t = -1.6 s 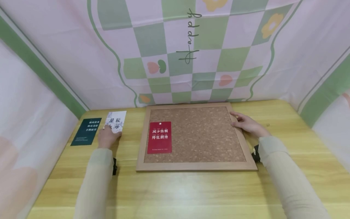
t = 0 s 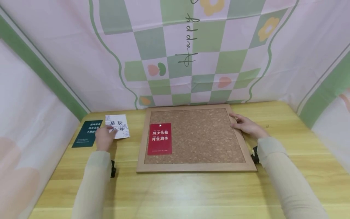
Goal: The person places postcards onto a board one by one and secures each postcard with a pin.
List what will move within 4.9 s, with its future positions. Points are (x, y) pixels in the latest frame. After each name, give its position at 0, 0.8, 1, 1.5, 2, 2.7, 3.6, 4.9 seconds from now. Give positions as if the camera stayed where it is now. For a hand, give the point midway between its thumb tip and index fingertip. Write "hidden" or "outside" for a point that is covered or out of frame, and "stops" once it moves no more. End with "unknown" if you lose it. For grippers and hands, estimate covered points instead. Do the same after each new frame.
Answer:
white postcard with black Chinese characters: (117, 127) (129, 115) (134, 115) (152, 116) (166, 120) (184, 130) (188, 133) (189, 134)
left hand: (121, 129) (130, 116) (136, 116) (153, 118) (167, 121) (185, 130) (189, 133) (190, 134)

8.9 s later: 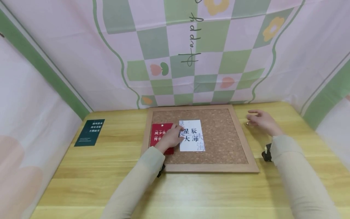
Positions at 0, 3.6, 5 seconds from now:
small metal thumbtack: hidden (263, 120) (222, 111)
right hand: (255, 114) (267, 118) (230, 110)

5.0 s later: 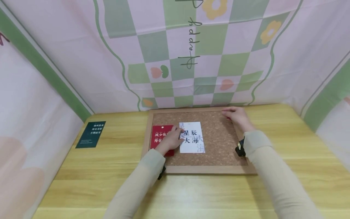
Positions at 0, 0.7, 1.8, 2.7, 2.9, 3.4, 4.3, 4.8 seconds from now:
small metal thumbtack: (221, 113) (209, 113) (192, 121) (189, 123) stops
right hand: (229, 112) (216, 114) (200, 120) (196, 122) stops

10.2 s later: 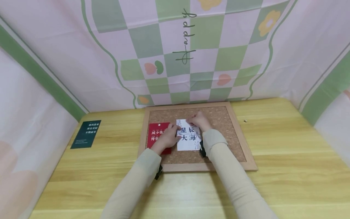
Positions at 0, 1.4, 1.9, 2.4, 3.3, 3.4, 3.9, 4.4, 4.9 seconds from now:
right hand: (196, 121) (196, 122) (197, 122) (197, 122) (197, 121) (196, 120) (201, 115) (217, 117) (231, 124)

